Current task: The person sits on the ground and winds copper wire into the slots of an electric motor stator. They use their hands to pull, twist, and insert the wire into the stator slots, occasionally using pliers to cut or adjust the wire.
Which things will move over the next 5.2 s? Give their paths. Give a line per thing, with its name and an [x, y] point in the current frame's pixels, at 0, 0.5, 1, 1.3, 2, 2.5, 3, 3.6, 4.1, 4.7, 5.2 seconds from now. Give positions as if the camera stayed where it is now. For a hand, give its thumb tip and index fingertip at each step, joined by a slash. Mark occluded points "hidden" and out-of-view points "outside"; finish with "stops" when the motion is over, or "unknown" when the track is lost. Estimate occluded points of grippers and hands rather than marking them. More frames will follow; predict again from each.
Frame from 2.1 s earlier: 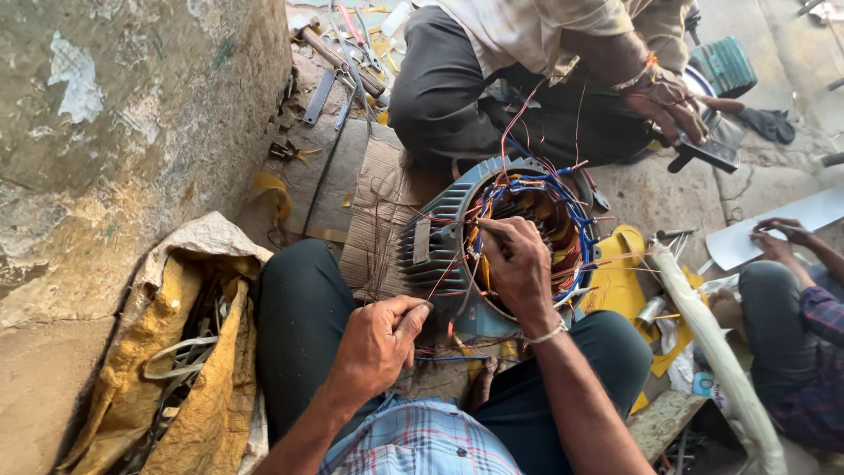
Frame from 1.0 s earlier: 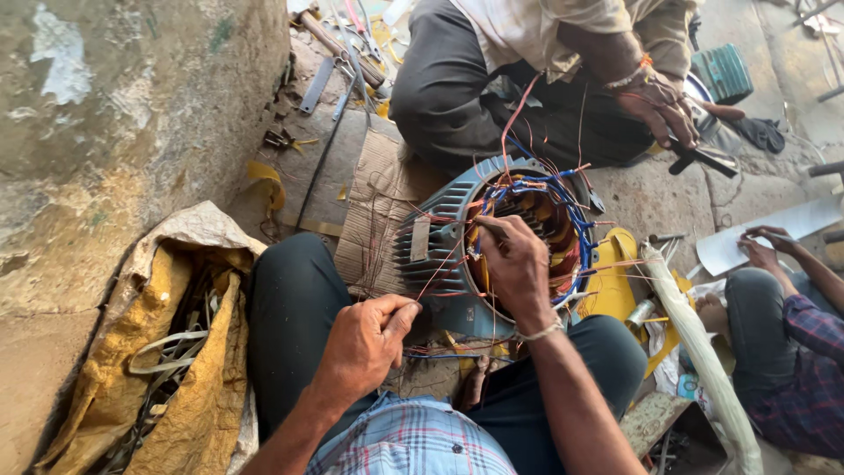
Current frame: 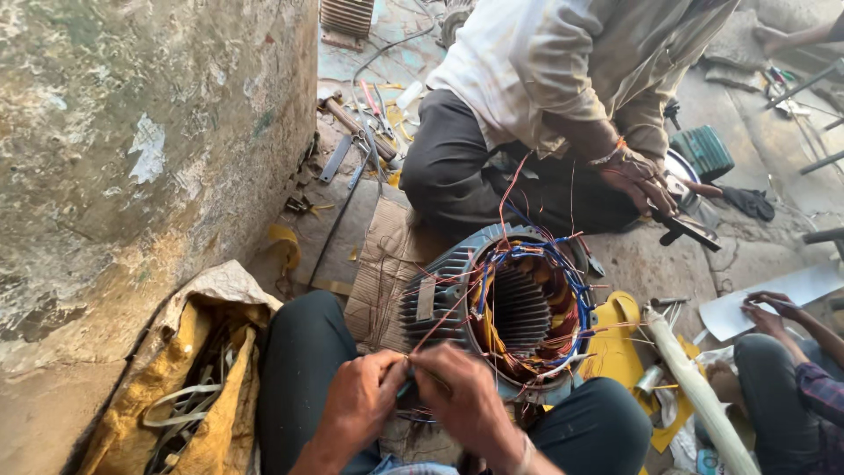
copper lead wire: [440, 321] [440, 327] [453, 317] [444, 316] [445, 324] [455, 322] [490, 344] [473, 330] [464, 338] [463, 326] [461, 315]
small metal scraper blade: [433, 379] [489, 348] [513, 305] [443, 371] [509, 303] [481, 358] [504, 304] [473, 369] [467, 389] [502, 308] [514, 337]
left hand: [413, 361]/[410, 362] [401, 376]/[407, 368] [425, 376]/[423, 378] [415, 371]/[411, 366] [408, 381]/[425, 380] [424, 374]/[433, 361] [455, 411]/[453, 402] [436, 401]/[432, 397] [426, 398]/[424, 392] [422, 381]/[432, 379] [425, 359]/[423, 380]
right hand: [432, 361]/[428, 351] [470, 347]/[464, 340] [500, 301]/[498, 287] [440, 345]/[437, 339] [499, 303]/[495, 294] [458, 356]/[453, 343] [495, 310]/[495, 300] [470, 357]/[470, 354] [468, 372]/[457, 358] [498, 308]/[496, 292] [510, 338]/[500, 326]

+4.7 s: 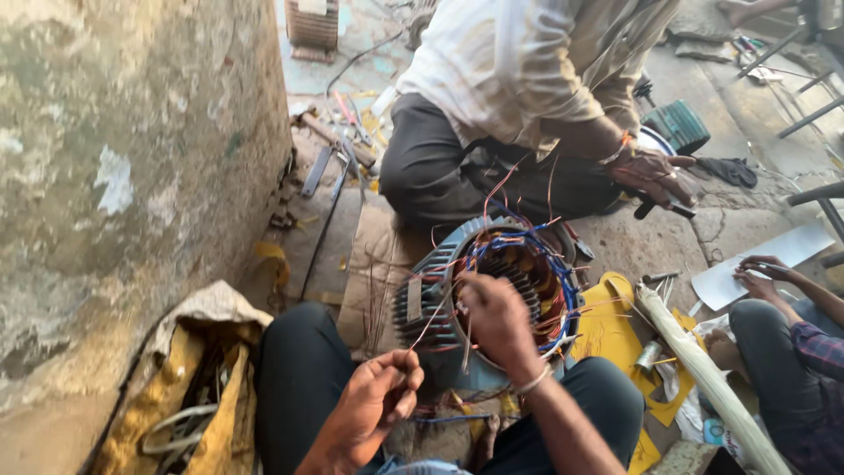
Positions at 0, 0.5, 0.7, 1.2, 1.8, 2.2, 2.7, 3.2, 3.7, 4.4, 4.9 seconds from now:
copper lead wire: [435, 314] [435, 305] [443, 306] [453, 308] [441, 301] [434, 310] [428, 312] [437, 309] [442, 305] [536, 320] [456, 327]
small metal scraper blade: [471, 292] [488, 320] [503, 312] [511, 294] [464, 323] [489, 287] [463, 312] [433, 360] [487, 292] [517, 275] [505, 247]
left hand: [401, 372]/[410, 369] [405, 351]/[405, 373] [407, 355]/[404, 366] [415, 354]/[436, 358] [396, 343]/[416, 341] [398, 350]/[413, 348] [398, 360]/[414, 359] [400, 366]/[401, 354] [414, 363]/[417, 340] [496, 371]/[510, 369] [472, 392]/[476, 380]
right hand: [466, 292]/[464, 278] [483, 321]/[473, 310] [492, 312]/[488, 297] [498, 293]/[493, 279] [448, 321]/[440, 306] [475, 291]/[470, 279] [448, 312]/[442, 313] [426, 345]/[419, 331] [477, 292]/[468, 282] [506, 273]/[501, 260] [492, 247]/[488, 234]

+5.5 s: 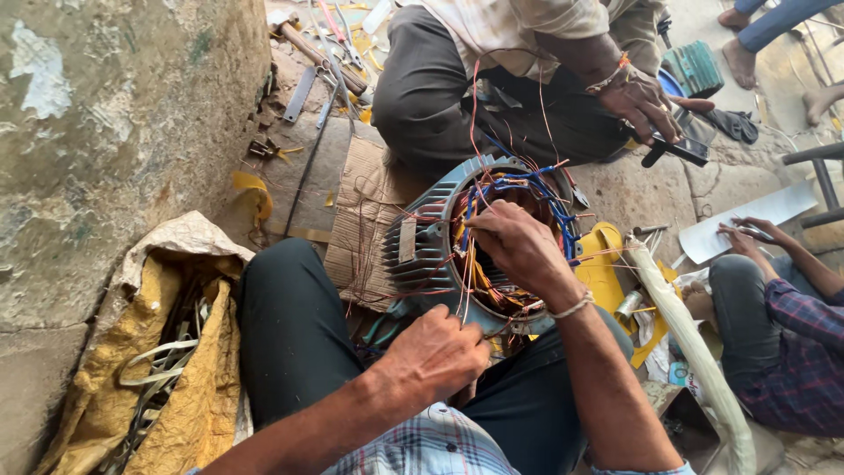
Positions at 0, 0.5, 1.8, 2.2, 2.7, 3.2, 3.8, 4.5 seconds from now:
copper lead wire: [467, 280] [454, 280] [440, 270] [421, 259] [428, 259] [439, 262] [434, 260] [478, 275]
small metal scraper blade: [481, 231] [479, 232] [481, 245] [481, 231] [456, 268] [445, 288] [458, 279] [521, 235]
left hand: [458, 362]/[455, 354] [451, 349]/[450, 347] [414, 314]/[421, 305] [359, 287]/[374, 280] [360, 297]/[369, 292] [383, 315]/[394, 310] [406, 314]/[395, 300] [463, 359]/[474, 337]
right hand: [474, 234]/[471, 223] [469, 237]/[468, 229] [462, 240]/[461, 234] [469, 233]/[464, 221] [439, 266]/[435, 248] [432, 290]/[423, 274] [439, 284]/[431, 268] [509, 238]/[505, 225]

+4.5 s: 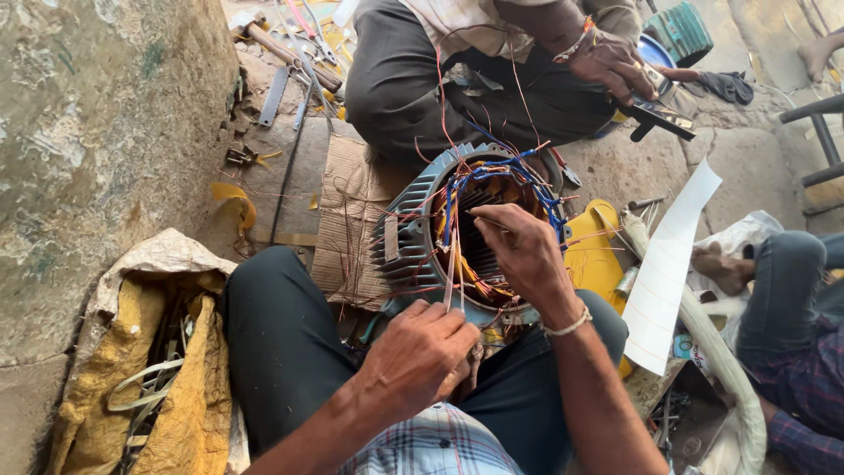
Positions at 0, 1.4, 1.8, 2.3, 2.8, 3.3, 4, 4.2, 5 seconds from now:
copper lead wire: [451, 270] [410, 264] [408, 262] [397, 247] [470, 253] [463, 253] [444, 270] [429, 269] [410, 267]
small metal scraper blade: [493, 224] [424, 306] [426, 311] [408, 297] [502, 210] [493, 277] [492, 228] [462, 251] [446, 249]
left hand: [441, 358]/[450, 335] [414, 336]/[398, 332] [396, 313]/[398, 323] [325, 286]/[344, 305] [502, 358]/[489, 346] [505, 358]/[494, 360] [460, 359]/[443, 351] [447, 347]/[423, 346] [367, 307]/[375, 307]
right hand: [481, 229]/[477, 215] [419, 305]/[409, 289] [416, 302]/[405, 289] [402, 296]/[393, 281] [491, 213]/[487, 200] [478, 286]/[472, 281] [477, 229]/[471, 218] [443, 257]/[442, 250] [427, 249]/[425, 231]

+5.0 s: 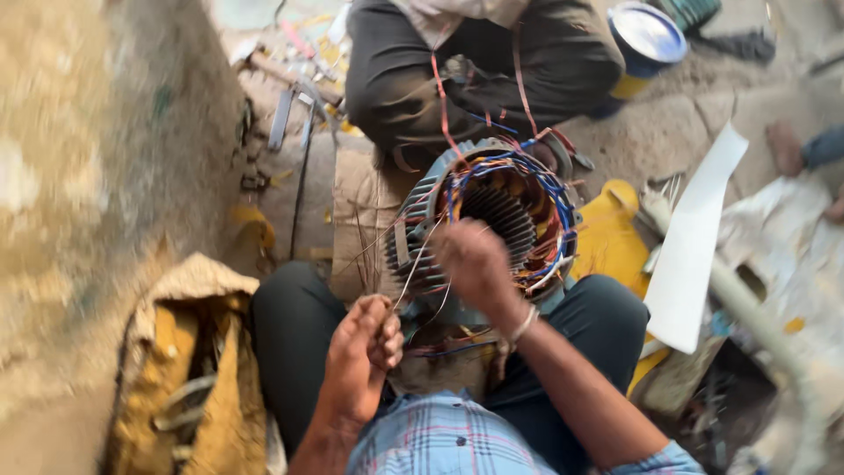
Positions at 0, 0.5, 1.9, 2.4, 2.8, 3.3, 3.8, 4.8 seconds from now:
copper lead wire: [415, 267] [436, 285] [460, 251] [449, 263] [424, 264] [417, 260] [409, 259] [405, 243]
small metal scraper blade: [448, 245] [475, 272] [518, 247] [502, 242] [462, 237] [427, 279] [434, 294] [430, 290]
left hand: [379, 310]/[388, 309] [405, 313]/[402, 304] [453, 240]/[445, 236] [421, 286]/[415, 278] [406, 294]/[404, 290] [397, 296]/[396, 295] [387, 301]/[386, 301] [379, 288]/[375, 287]
right hand: [430, 247]/[425, 229] [463, 270]/[461, 253] [505, 242]/[500, 229] [488, 239]/[485, 225] [445, 243]/[441, 234] [426, 270]/[424, 267] [423, 283]/[415, 267] [429, 302]/[420, 291]

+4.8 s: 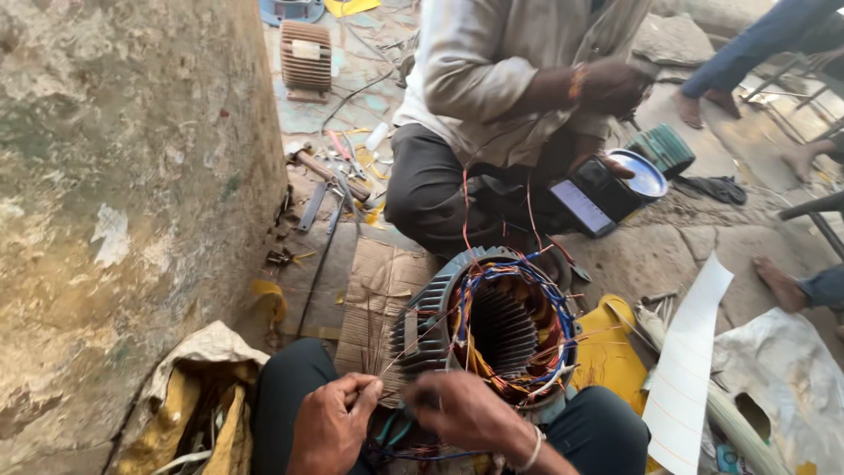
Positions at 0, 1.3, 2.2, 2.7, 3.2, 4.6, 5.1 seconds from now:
copper lead wire: [409, 346] [417, 344] [422, 351] [456, 365] [435, 371] [430, 362] [419, 361]
small metal scraper blade: [427, 396] [430, 373] [416, 408] [479, 328] [470, 344] [467, 372] [473, 340]
left hand: [379, 389]/[374, 387] [390, 399]/[390, 398] [394, 409]/[409, 405] [427, 442]/[426, 436] [398, 410]/[401, 401] [384, 421]/[395, 410] [406, 394]/[421, 382]
right hand: [425, 408]/[418, 396] [419, 359]/[415, 357] [420, 391]/[406, 376] [463, 341]/[457, 328] [450, 362]/[445, 346] [445, 367]/[441, 353] [456, 349]/[453, 338]

